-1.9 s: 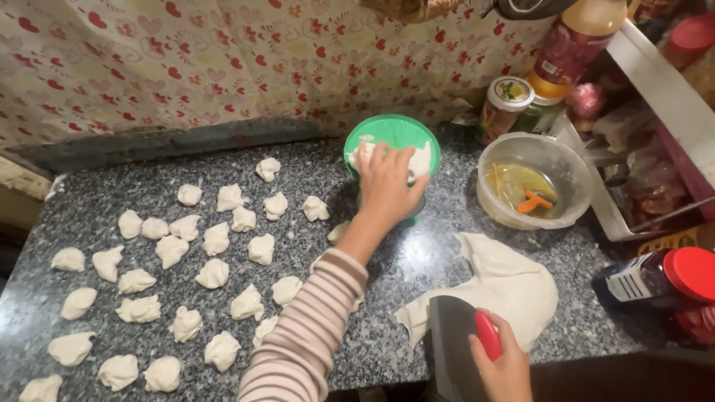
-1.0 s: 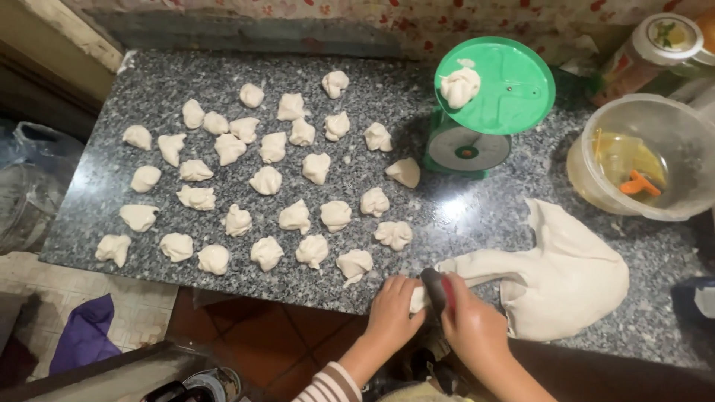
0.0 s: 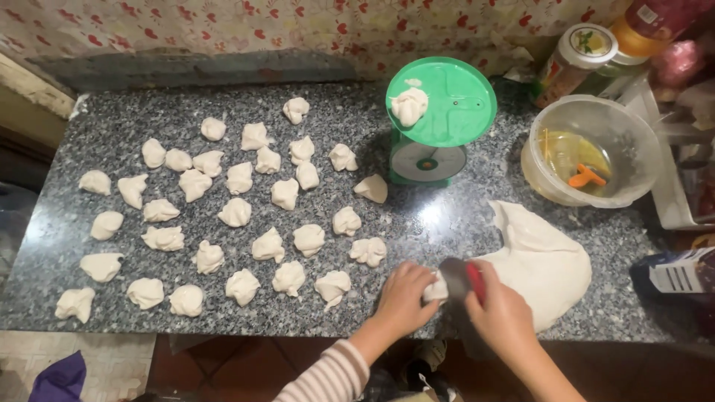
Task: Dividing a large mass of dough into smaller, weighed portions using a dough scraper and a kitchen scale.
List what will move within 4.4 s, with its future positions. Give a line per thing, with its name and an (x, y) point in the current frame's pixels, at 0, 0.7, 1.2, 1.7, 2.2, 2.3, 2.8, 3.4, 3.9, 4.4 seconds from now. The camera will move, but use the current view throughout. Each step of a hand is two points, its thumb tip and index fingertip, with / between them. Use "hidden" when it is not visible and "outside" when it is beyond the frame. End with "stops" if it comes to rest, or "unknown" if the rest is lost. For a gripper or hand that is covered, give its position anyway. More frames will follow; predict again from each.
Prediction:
dough scraper with red handle: (461, 285) (449, 297) (469, 299) (426, 292) (472, 303) (485, 305) (454, 269) (461, 290) (491, 301) (454, 277)
small dough piece: (409, 106) (409, 106) (406, 116) (398, 294) (335, 97) (347, 128) stops
small dough piece: (435, 289) (437, 159) (474, 123) (474, 123) (474, 123) (474, 123) (474, 123) (474, 123) (471, 140) (424, 269)
small dough piece: hidden hidden hidden hidden hidden hidden (435, 286) (404, 122) (407, 98) (407, 98)
left hand: (441, 300)/(439, 290) (444, 184)/(434, 157) (413, 136)/(416, 126) (408, 308)/(401, 283) (350, 121)/(329, 93) (359, 133)/(342, 102) (439, 300)/(437, 289) (420, 138)/(409, 116) (481, 153)/(479, 144) (432, 293)/(431, 264)
right hand: (472, 296)/(472, 265) (462, 290)/(468, 263) (485, 314)/(480, 280) (436, 286)/(436, 259) (488, 295)/(499, 269) (501, 299)/(511, 272) (461, 279)/(465, 255) (476, 283)/(481, 259) (508, 297)/(514, 267) (464, 270)/(466, 244)

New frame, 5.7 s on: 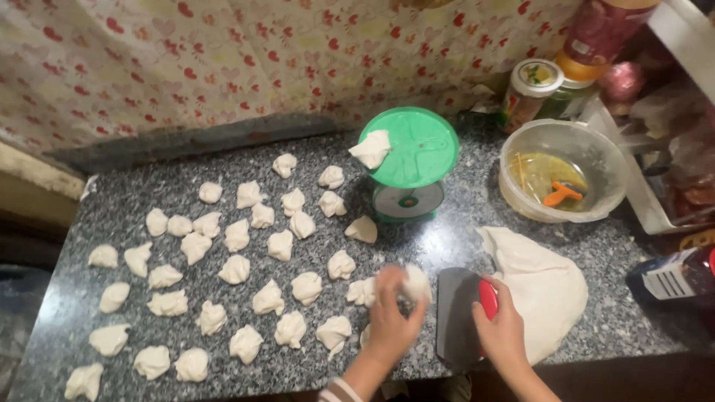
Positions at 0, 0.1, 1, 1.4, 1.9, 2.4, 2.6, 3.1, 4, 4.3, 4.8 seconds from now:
dough scraper with red handle: (464, 315) (471, 317) (495, 338) (466, 340) (437, 314) (512, 319) (544, 323) (483, 276) (441, 307) (472, 327) (485, 362)
large dough mass: (540, 290) (540, 290) (540, 290) (540, 290) (540, 290) (540, 290) (513, 282) (540, 279) (541, 288) stops
small dough piece: (371, 148) (371, 148) (436, 305) (443, 343) (329, 341) (274, 374) stops
small dough piece: (414, 284) (413, 236) (411, 159) (411, 159) (411, 159) (411, 159) (411, 159) (411, 159) (411, 159) (411, 159) (423, 154)
small dough piece: hidden hidden hidden hidden hidden hidden hidden hidden (420, 318) (377, 206) (382, 155)
left hand: (426, 298)/(408, 276) (426, 256)/(405, 231) (443, 316)/(434, 287) (454, 347)/(449, 329) (343, 360)/(332, 355) (352, 330)/(345, 314) (480, 314)/(474, 285) (472, 335)/(464, 321) (422, 330)/(413, 314) (382, 227)/(362, 210) (423, 174)/(424, 152)
right hand: (479, 304)/(484, 278) (487, 307)/(491, 279) (510, 331)/(512, 301) (478, 357)/(473, 316) (443, 322)/(439, 287) (528, 311)/(533, 280) (557, 322)/(554, 285) (492, 266)/(488, 244) (451, 304)/(450, 276) (487, 319)/(495, 289) (500, 355)/(501, 324)

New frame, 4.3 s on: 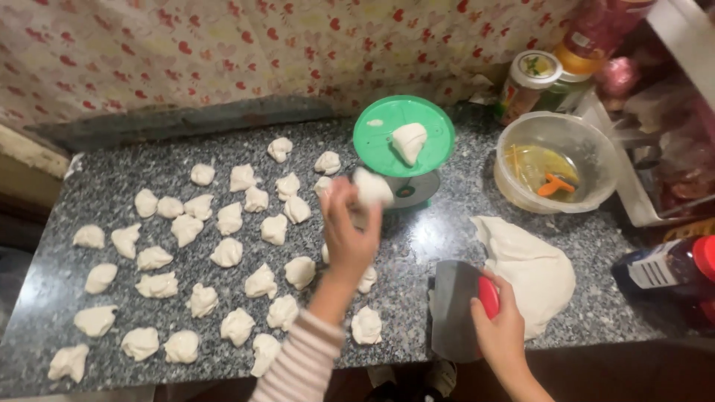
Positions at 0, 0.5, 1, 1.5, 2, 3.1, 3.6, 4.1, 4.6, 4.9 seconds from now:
dough scraper with red handle: (461, 308) (473, 341) (462, 340) (411, 312) (419, 319) (448, 309) (491, 333) (475, 343) (442, 334) (419, 301)
small dough piece: (409, 142) (419, 137) (426, 342) (412, 348) (205, 361) (209, 368) stops
small dough piece: (372, 188) (378, 137) (378, 137) (378, 137) (378, 137) (378, 137) (378, 137) (404, 243) (422, 335) (410, 332)
small dough piece: hidden hidden hidden hidden hidden (420, 307) (436, 133) (430, 137) stops
left hand: (377, 207)/(358, 189) (420, 156)/(422, 133) (430, 355)/(424, 320) (414, 362)/(407, 338) (212, 370)/(189, 361) (423, 315)/(416, 313) (447, 148)/(444, 142) (419, 253)/(406, 240) (428, 342)/(421, 318) (411, 333)/(405, 315)
right hand: (476, 300)/(485, 272) (487, 335)/(489, 306) (476, 341)/(474, 309) (427, 325)/(418, 293) (424, 310)/(422, 281) (462, 301)/(467, 272) (507, 328)/(519, 300) (491, 336)/(494, 306) (453, 348)/(448, 310) (431, 319)/(427, 286)

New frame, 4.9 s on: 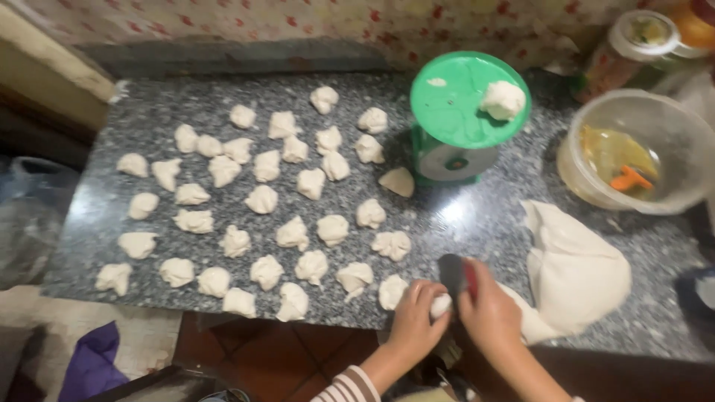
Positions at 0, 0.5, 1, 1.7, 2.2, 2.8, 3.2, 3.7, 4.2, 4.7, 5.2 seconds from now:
dough scraper with red handle: (456, 277) (484, 297) (527, 325) (497, 284) (521, 310) (535, 335) (514, 322) (449, 289) (453, 285) (552, 334) (497, 284)
small dough piece: (439, 305) (198, 132) (279, 98) stops
small dough piece: (503, 100) (503, 100) (503, 100) (503, 100) (503, 100) (518, 106) (452, 305) (439, 313) (330, 312) (336, 311) (336, 311)
small dough piece: hidden hidden hidden (466, 290) (458, 184) (433, 99) stops
small dough piece: hidden hidden hidden hidden hidden hidden hidden hidden hidden (503, 304) (455, 287)
left hand: (444, 307)/(441, 289) (204, 143)/(156, 127) (333, 147)/(332, 133) (457, 315)/(464, 294) (465, 191)/(462, 192) (526, 120)/(533, 99) (471, 313)/(460, 275) (440, 327)/(444, 298) (348, 329)/(330, 301) (507, 309)/(515, 281) (456, 294)/(453, 276)
right hand: (466, 296)/(466, 263) (498, 299)/(509, 270) (546, 324)/(567, 296) (507, 293)/(512, 264) (543, 309)/(558, 282) (556, 334)/(567, 306) (531, 322)/(535, 290) (465, 310)/(459, 276) (466, 282)/(465, 252) (567, 333)/(577, 300) (516, 278)/(520, 248)

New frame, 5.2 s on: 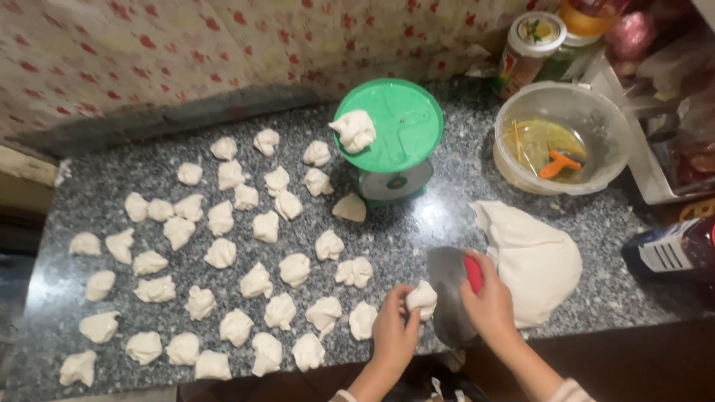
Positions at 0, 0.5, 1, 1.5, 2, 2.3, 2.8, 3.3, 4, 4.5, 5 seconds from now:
dough scraper with red handle: (452, 290) (503, 314) (498, 329) (485, 323) (446, 296) (499, 303) (522, 306) (486, 288) (517, 322) (507, 320) (459, 292)
small dough piece: (354, 130) (354, 130) (376, 156) (448, 320) (418, 294) (379, 228) stops
small dough piece: (421, 298) (419, 117) (409, 122) (409, 122) (409, 122) (409, 122) (409, 122) (409, 122) (416, 123) (456, 309) (442, 319)
small dough piece: hidden hidden hidden hidden hidden hidden (500, 320) (429, 288) (351, 133) stops
left hand: (417, 307)/(412, 290) (422, 129)/(414, 133) (390, 172)/(380, 156) (460, 331)/(451, 301) (429, 307)/(416, 287) (412, 256)/(395, 224) (506, 328)/(504, 313) (437, 292)/(425, 270) (428, 131)/(420, 111) (469, 321)/(462, 281) (450, 324)/(447, 307)
right hand: (467, 281)/(467, 250) (520, 313)/(527, 282) (516, 324)/(519, 291) (502, 331)/(494, 295) (459, 299)/(454, 268) (512, 296)/(520, 262) (537, 321)/(525, 289) (503, 278)/(505, 252) (533, 315)/(539, 289) (524, 316)/(526, 287) (472, 308)/(469, 275)

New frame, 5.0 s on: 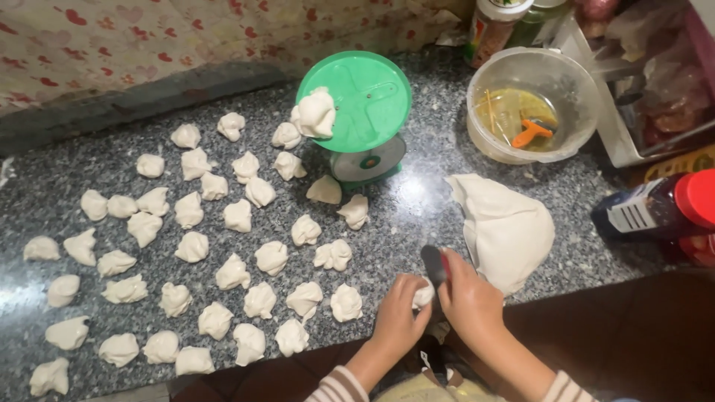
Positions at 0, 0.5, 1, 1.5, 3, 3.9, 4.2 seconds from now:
dough scraper with red handle: (436, 268) (499, 258) (502, 188) (509, 189) (460, 304) (408, 288) (410, 281)
large dough mass: (506, 229) (506, 229) (501, 243) (495, 240) stops
small dough piece: (422, 295) (368, 260) stops
small dough piece: (314, 113) (314, 113) (314, 113) (314, 113) (320, 111) (403, 304) (359, 317)
left hand: (428, 300)/(425, 284) (447, 267)/(429, 222) (489, 200)/(480, 187) (428, 290)/(395, 265) (325, 127)/(319, 108) (402, 315)/(399, 292) (368, 329)/(340, 304)
right hand: (449, 282)/(445, 251) (514, 254)/(525, 227) (505, 187)/(509, 163) (516, 183)/(520, 156) (475, 299)/(476, 268) (420, 297)/(412, 269) (414, 281)/(414, 252)

